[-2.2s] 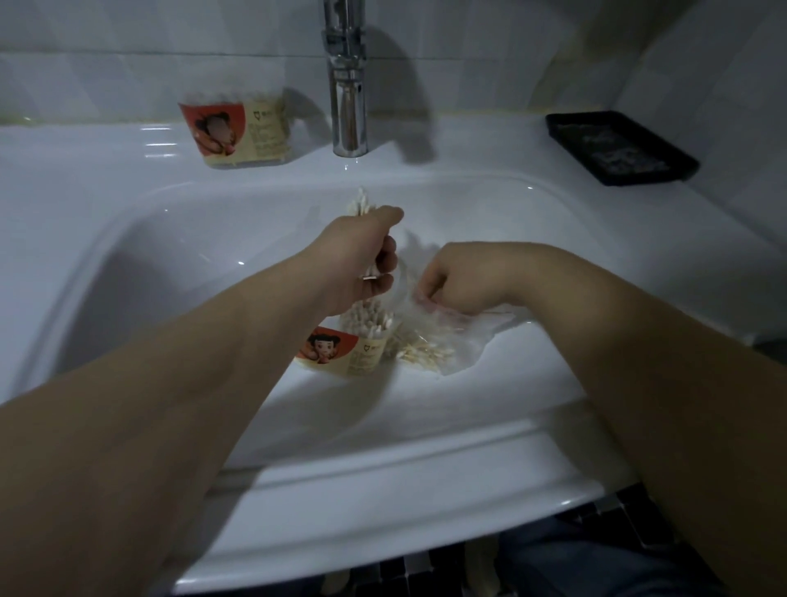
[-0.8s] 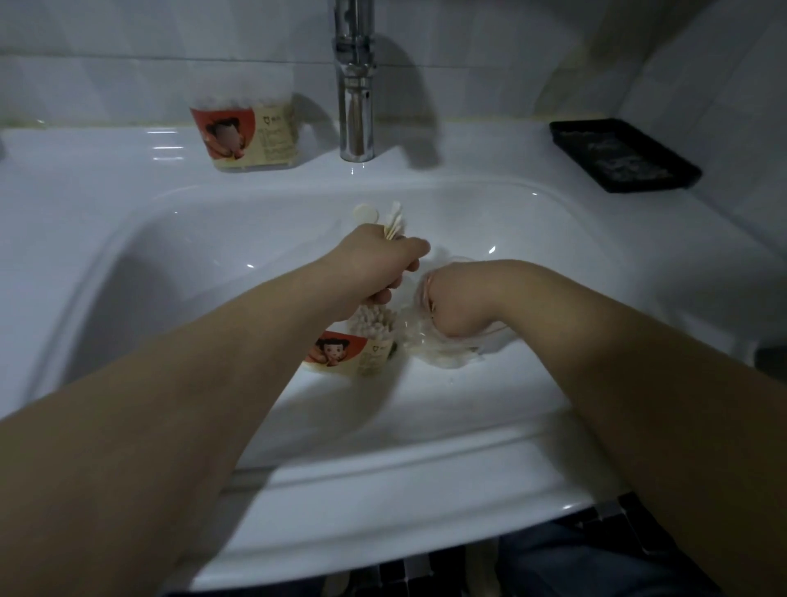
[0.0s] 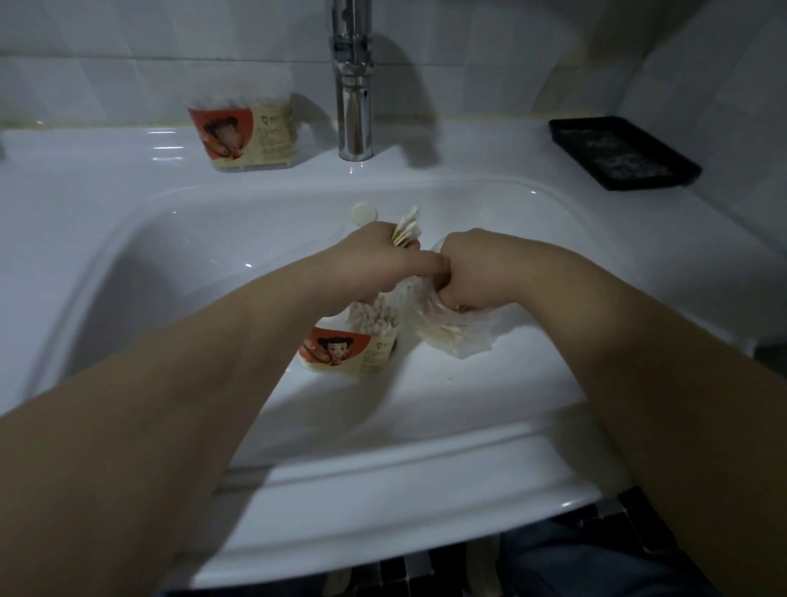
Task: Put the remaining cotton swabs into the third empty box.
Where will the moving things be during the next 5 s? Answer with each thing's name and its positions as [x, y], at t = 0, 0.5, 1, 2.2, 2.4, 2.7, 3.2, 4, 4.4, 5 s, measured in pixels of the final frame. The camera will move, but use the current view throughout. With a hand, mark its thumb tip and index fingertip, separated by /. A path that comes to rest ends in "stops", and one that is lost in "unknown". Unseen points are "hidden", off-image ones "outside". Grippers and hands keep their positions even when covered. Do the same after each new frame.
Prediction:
large bundle of cotton swabs: [402, 233] [391, 241] [392, 229] [408, 247] [408, 245] [408, 244] [404, 238] [386, 214] [377, 208] [378, 208]
handful of cotton swabs: hidden [430, 275] [438, 244] [427, 233] [431, 233] [437, 243] [437, 240] [455, 207] [429, 226] [444, 207]
left hand: [443, 269]/[409, 261] [394, 275]/[386, 273] [421, 265]/[409, 255] [437, 262]/[436, 281] [431, 262]/[439, 280] [423, 266]/[433, 280] [422, 253]/[424, 273] [403, 234]/[412, 250] [402, 224]/[401, 231] [416, 195]/[416, 227]
right hand: [444, 293]/[450, 296] [435, 277]/[429, 274] [439, 247]/[439, 242] [429, 255]/[419, 246] [432, 253]/[425, 251] [441, 263]/[436, 271] [434, 251]/[435, 269] [440, 222]/[442, 234] [419, 241]/[422, 254] [430, 222]/[416, 217]

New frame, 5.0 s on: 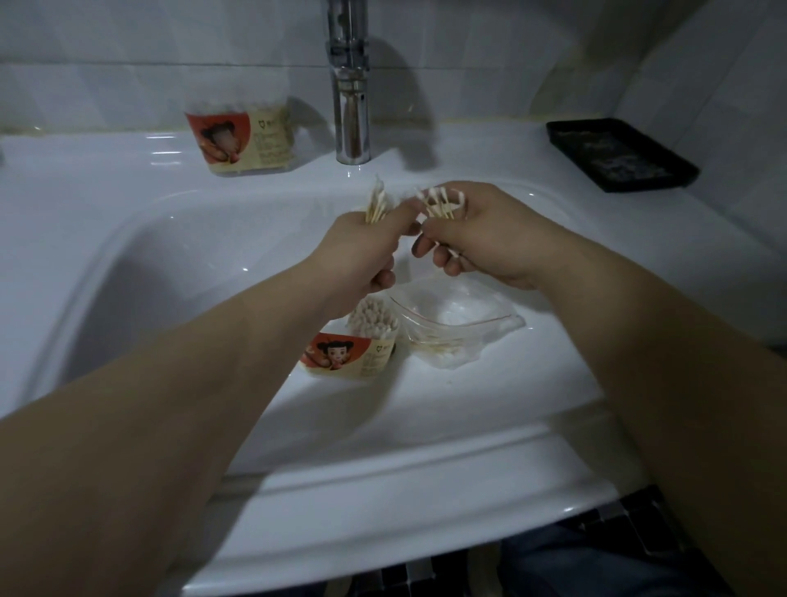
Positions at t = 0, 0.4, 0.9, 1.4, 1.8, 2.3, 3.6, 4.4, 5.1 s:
large bundle of cotton swabs: [375, 212] [374, 210] [387, 209] [388, 208] [344, 197] [308, 185] [383, 214] [351, 206] [373, 209]
handful of cotton swabs: [441, 211] [429, 218] [427, 223] [426, 225] [411, 247] [425, 226] [412, 205] [394, 227] [405, 229]
left hand: [413, 199]/[413, 230] [407, 207]/[408, 227] [411, 215]/[419, 237] [408, 219]/[423, 233] [370, 196]/[380, 195] [336, 190]/[344, 183] [432, 204]/[421, 234] [378, 202]/[395, 210] [411, 197]/[413, 224]
right hand: [427, 226]/[413, 220] [418, 232]/[409, 243] [412, 245]/[408, 261] [420, 261]/[414, 259] [416, 268]/[409, 268] [426, 254]/[420, 247] [433, 239]/[407, 227] [412, 249]/[404, 250] [416, 225]/[403, 230]

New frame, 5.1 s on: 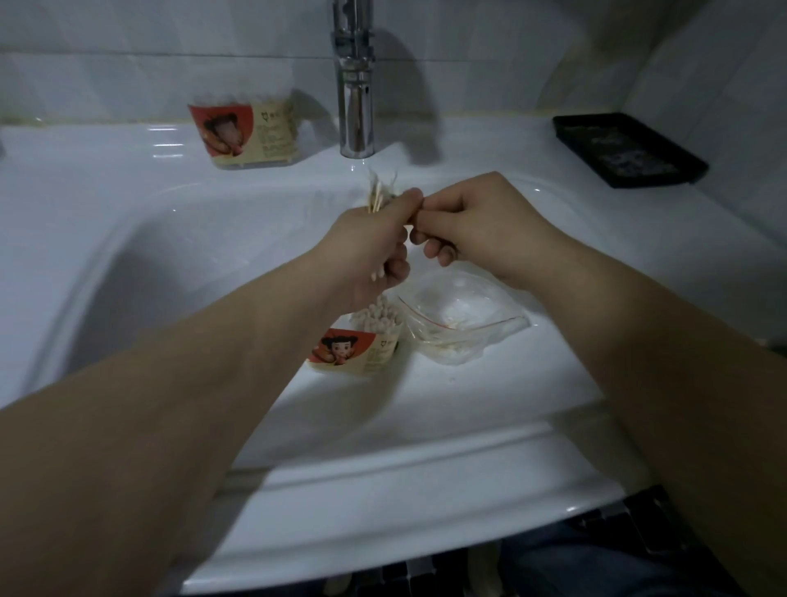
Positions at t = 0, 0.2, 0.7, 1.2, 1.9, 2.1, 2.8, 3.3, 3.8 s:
large bundle of cotton swabs: [378, 203] [363, 206] [384, 207] [355, 209] [363, 207] [362, 208] [368, 203] [365, 196] [378, 235]
left hand: [417, 191]/[418, 218] [383, 195]/[396, 211] [434, 204]/[432, 227] [375, 201]/[387, 212] [386, 202]/[391, 212] [386, 204]/[392, 212] [398, 212]/[398, 218] [405, 172]/[394, 211] [392, 195]/[405, 222]
right hand: [421, 220]/[408, 224] [425, 214]/[397, 206] [428, 241]/[418, 138] [409, 246]/[403, 250] [446, 315]/[425, 312] [419, 310]/[406, 303] [428, 305]/[448, 305] [408, 225]/[407, 235] [374, 302]/[373, 179]

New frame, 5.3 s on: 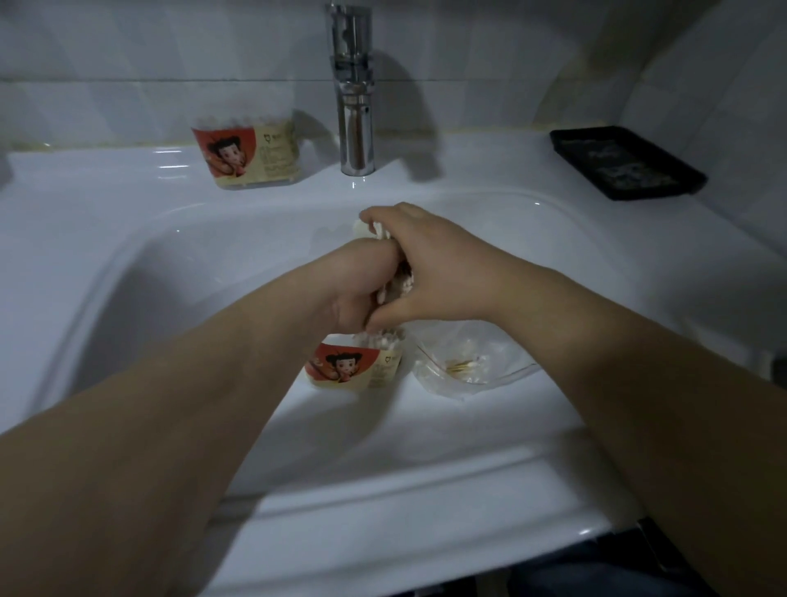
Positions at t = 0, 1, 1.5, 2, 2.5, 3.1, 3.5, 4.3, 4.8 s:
large bundle of cotton swabs: [391, 261] [365, 250] [372, 249] [370, 231] [376, 237] [380, 240] [382, 240] [390, 243] [402, 258]
clear plastic zip bag: [471, 356] [471, 356] [468, 356] [451, 361] [450, 367] [448, 347] [443, 353] [456, 357] [451, 344]
small bunch of cotton swabs: [460, 367] [460, 367] hidden hidden hidden hidden hidden [430, 342] [437, 310]
left hand: [402, 262]/[430, 262] [402, 242]/[395, 254] [413, 235]/[406, 256] [410, 217]/[395, 245] [418, 227]/[403, 250] [420, 232]/[408, 252] [422, 232]/[408, 253] [428, 244]/[410, 263] [427, 269]/[409, 283]
right hand: [368, 327]/[358, 220] [443, 316]/[448, 333] [461, 341]/[445, 344] [443, 343]/[441, 354] [437, 352]/[432, 352] [428, 321]/[444, 329] [425, 336]/[434, 345] [428, 347]/[450, 354] [436, 310]/[446, 325]

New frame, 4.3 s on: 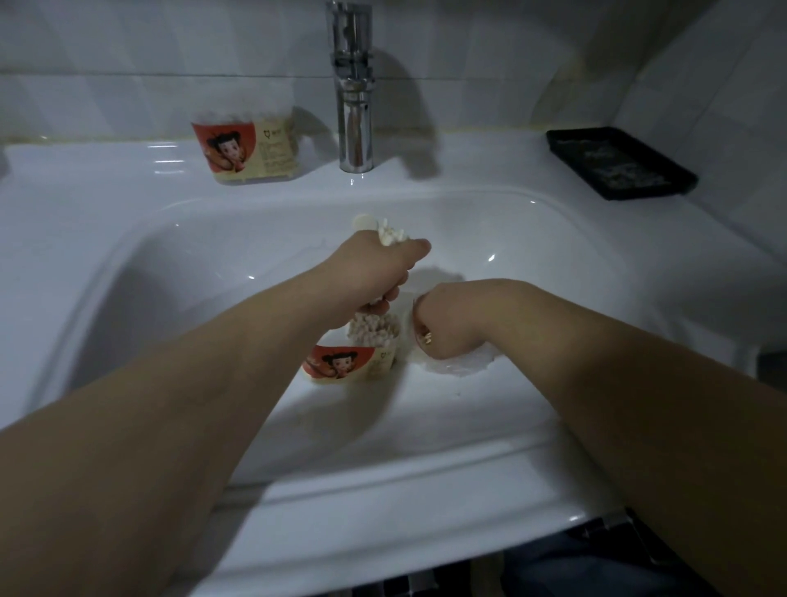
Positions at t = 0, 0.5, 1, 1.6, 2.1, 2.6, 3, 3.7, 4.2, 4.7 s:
large bundle of cotton swabs: [389, 239] [400, 254] [395, 266] [388, 253] [394, 256] [393, 261] [390, 265] [393, 252] [390, 251] [373, 244]
clear plastic zip bag: [453, 352] [448, 339] [446, 326] [448, 318] stops
small bunch of cotton swabs: [427, 337] [434, 306] [435, 293] [434, 245] [424, 226] [433, 237] [427, 236] [431, 240] [430, 233] [434, 229]
left hand: [426, 240]/[408, 259] [424, 265]/[407, 279] [397, 290]/[392, 288] [400, 264]/[392, 278] [422, 229]/[441, 246] [431, 251]/[446, 250] [414, 270]/[432, 268] [423, 262]/[414, 277] [411, 256]/[406, 269] [392, 251]/[403, 272]
right hand: [425, 342]/[447, 349] [433, 306]/[443, 320] [431, 298]/[443, 316] [435, 244]/[435, 259] [421, 228]/[415, 242] [424, 230]/[416, 254] [422, 234]/[426, 264] [427, 241]/[413, 255] [429, 232]/[426, 249] [442, 224]/[435, 242]

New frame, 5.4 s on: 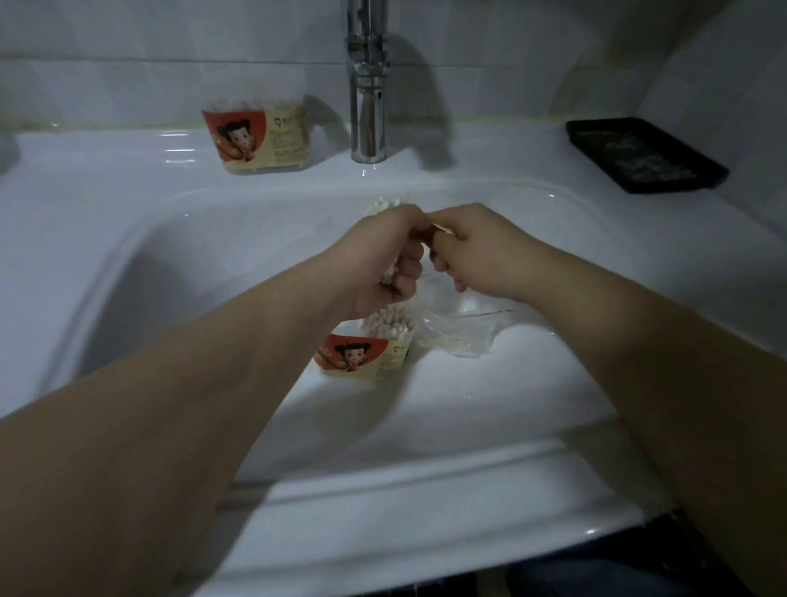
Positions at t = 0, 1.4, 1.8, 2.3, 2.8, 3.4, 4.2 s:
large bundle of cotton swabs: [387, 234] [386, 246] [388, 246] [394, 244] [395, 243] [405, 242] [415, 251]
clear plastic zip bag: [461, 320] [461, 320] [461, 320] [459, 345] [464, 342] [472, 334] [475, 317]
left hand: [427, 226]/[430, 237] [425, 236]/[429, 248] [420, 240]/[425, 247] [425, 244]/[425, 255] [429, 249]/[422, 261] [436, 255]/[424, 270] [431, 272]/[409, 278]
right hand: [431, 228]/[420, 253] [421, 254]/[405, 204] [453, 314]/[436, 334] [447, 338]/[460, 339] [453, 335]/[463, 342] [452, 325]/[444, 337] [433, 294]/[437, 311]

